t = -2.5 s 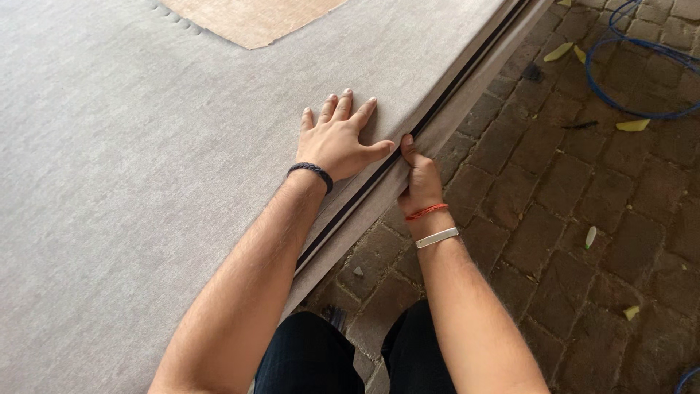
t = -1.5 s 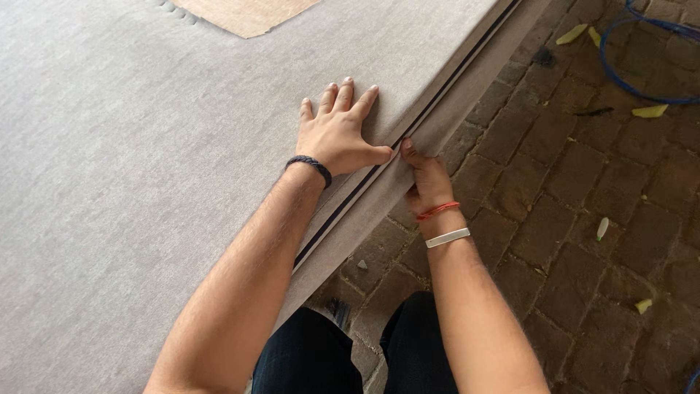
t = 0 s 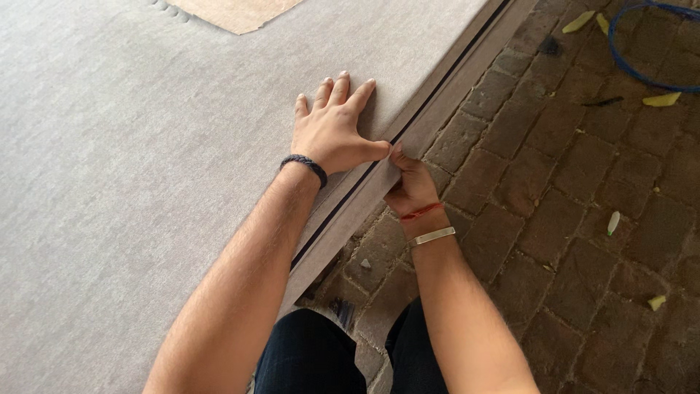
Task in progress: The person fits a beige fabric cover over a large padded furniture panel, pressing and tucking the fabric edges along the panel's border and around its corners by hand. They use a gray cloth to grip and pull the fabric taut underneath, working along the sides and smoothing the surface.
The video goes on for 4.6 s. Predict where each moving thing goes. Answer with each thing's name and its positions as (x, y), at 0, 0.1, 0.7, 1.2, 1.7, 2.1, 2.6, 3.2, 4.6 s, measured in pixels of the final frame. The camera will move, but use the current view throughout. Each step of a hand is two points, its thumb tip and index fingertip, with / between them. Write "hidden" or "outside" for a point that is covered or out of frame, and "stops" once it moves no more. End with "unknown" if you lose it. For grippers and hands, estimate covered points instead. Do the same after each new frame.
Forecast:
beige fabric cover with black stripe: (219, 153) (218, 155) (118, 226) (172, 240) (176, 252) (176, 252) (163, 275) (131, 308) (154, 277)
left hand: (386, 154)/(370, 81) (387, 155)/(370, 81) (374, 112)/(367, 81) (131, 315)/(108, 282) (125, 308)/(119, 272) (113, 304)/(133, 269) (104, 322)/(140, 283) (47, 336)/(112, 293) (181, 321)/(170, 275)
right hand: (400, 144)/(384, 140) (401, 141)/(384, 138) (293, 256)/(296, 234) (193, 344)/(185, 326) (159, 367)/(170, 342) (170, 356)/(183, 341) (155, 375)/(169, 344) outside (205, 331)/(225, 297)

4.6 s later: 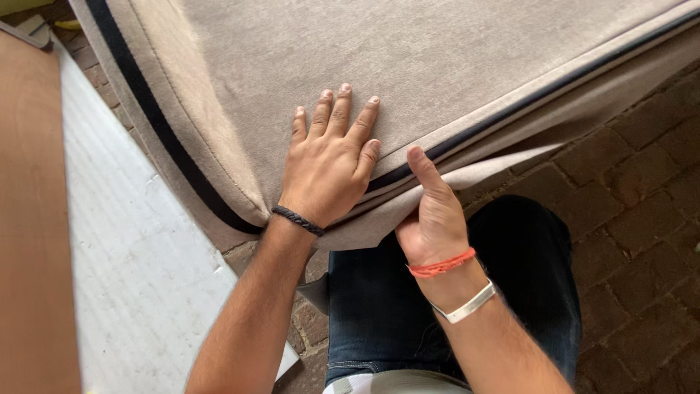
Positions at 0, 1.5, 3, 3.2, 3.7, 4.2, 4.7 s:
beige fabric cover with black stripe: (372, 93) (349, 67) (390, 36) (395, 33) (384, 36) (383, 42) (355, 47)
left hand: (377, 141)/(372, 101) (433, 169)/(439, 108) (538, 147)/(552, 71) (558, 138)/(569, 63) (529, 152)/(567, 82) (497, 112)/(514, 61) (507, 96)/(518, 48)
right hand: (412, 152)/(408, 141) (541, 116)/(519, 107) (591, 77)/(568, 85) (596, 72)/(570, 64) (591, 89)/(553, 85) (590, 108)/(555, 109) (553, 93)/(537, 86)

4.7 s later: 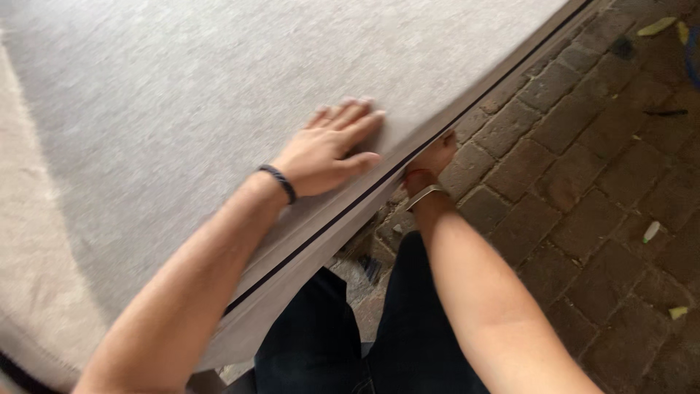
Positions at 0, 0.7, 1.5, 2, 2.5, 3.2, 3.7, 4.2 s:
beige fabric cover with black stripe: (241, 137) (221, 165) (210, 164) (214, 180) (215, 180) (244, 166) (243, 173) (252, 162)
left hand: (377, 158)/(379, 110) (407, 163)/(434, 135) (333, 228)/(336, 143) (335, 223)/(337, 138) (341, 209)/(336, 135) (330, 270)/(336, 236) (312, 251)/(296, 229) (323, 227)/(317, 220)
right hand: (446, 128)/(434, 122) (439, 159)/(412, 138) (384, 185)/(370, 180) (358, 206)/(358, 181) (354, 202)/(352, 181) (353, 183)/(353, 179) (360, 180)/(355, 174) (365, 196)/(346, 185)

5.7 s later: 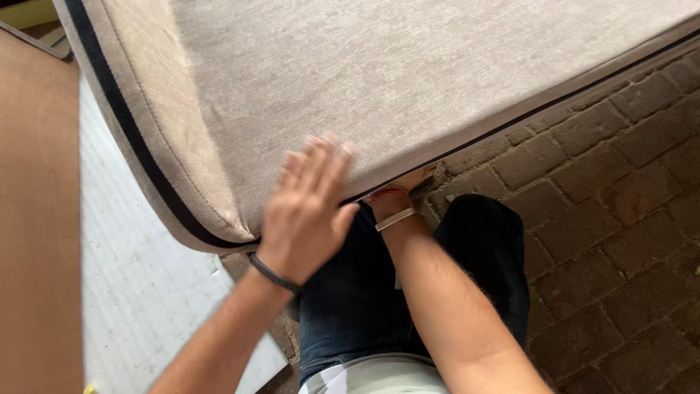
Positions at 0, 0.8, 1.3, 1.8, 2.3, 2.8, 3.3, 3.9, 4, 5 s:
beige fabric cover with black stripe: (339, 88) (324, 77) (309, 97) (315, 89) (335, 76) (342, 74) (346, 67) (425, 25) (426, 25) (451, 25)
left hand: (355, 209)/(345, 151) (412, 182)/(434, 115) (409, 164)/(437, 99) (380, 169)/(432, 95) (475, 158)/(488, 99) (505, 166)/(508, 85) (494, 174)/(519, 96) (604, 108)/(616, 38) (603, 107)/(611, 38) (638, 96)/(633, 33)
right hand: (404, 143)/(361, 131) (416, 146)/(392, 115) (404, 144)/(389, 122) (441, 135)/(453, 130) (454, 73)/(461, 49) (469, 70)/(482, 41) (551, 50)/(558, 29) outside/(652, 63) (690, 62)/(646, 71) (678, 31)/(652, 42)

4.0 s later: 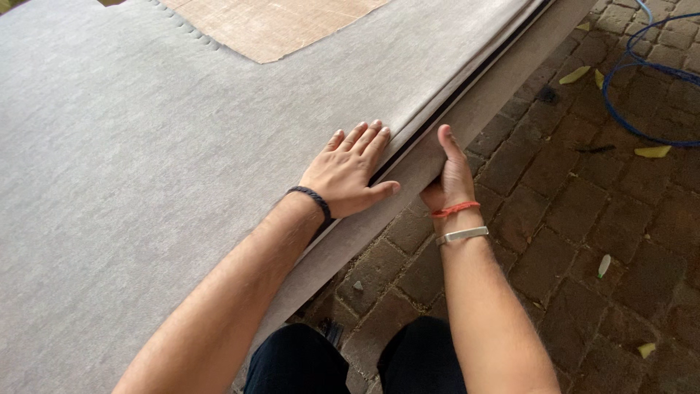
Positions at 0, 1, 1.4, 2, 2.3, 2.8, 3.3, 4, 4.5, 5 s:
beige fabric cover with black stripe: (224, 164) (243, 160) (256, 154) (277, 150) (280, 144) (290, 143) (290, 148) (264, 154) (259, 154) (279, 147)
left hand: (398, 185)/(383, 129) (414, 172)/(399, 119) (429, 173)/(417, 118) (456, 149)/(447, 101) (471, 125)/(467, 82) (439, 129)/(434, 81) (440, 143)/(458, 73) (428, 136)/(456, 70) (431, 127)/(457, 67) (440, 126)/(460, 65)
right hand: (444, 132)/(435, 138) (423, 113)/(423, 119) (431, 120)/(416, 125) (470, 78)/(469, 87) (482, 87)/(467, 98) (477, 97)/(462, 108) (437, 145)/(426, 141) (444, 138)/(438, 137) (453, 118)/(440, 127) (454, 120)/(448, 134)

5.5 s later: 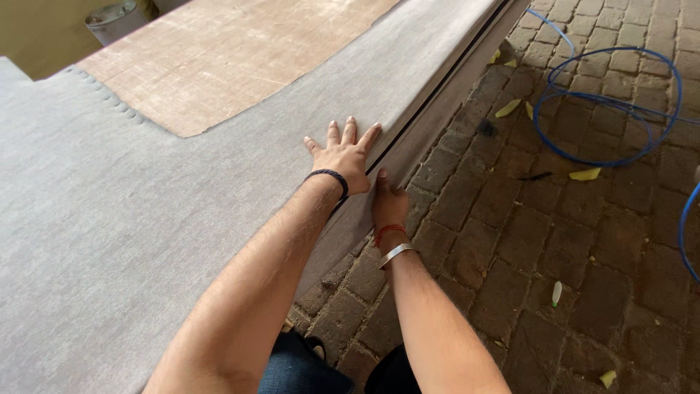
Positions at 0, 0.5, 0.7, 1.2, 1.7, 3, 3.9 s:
beige fabric cover with black stripe: (208, 213) (212, 199) (244, 183) (342, 130) (359, 131) (351, 118) (340, 126)
left hand: (364, 182)/(377, 124) (373, 186)/(372, 126) (378, 160)/(380, 120) (413, 144)/(424, 98) (434, 152)/(433, 103) (451, 122)/(437, 83) (440, 119)/(440, 69)
right hand: (382, 170)/(379, 186) (374, 169)/(389, 185) (375, 173)/(387, 190) (413, 182)/(416, 181) (451, 131)/(435, 132) (457, 91)/(448, 95) (446, 123)/(436, 126)

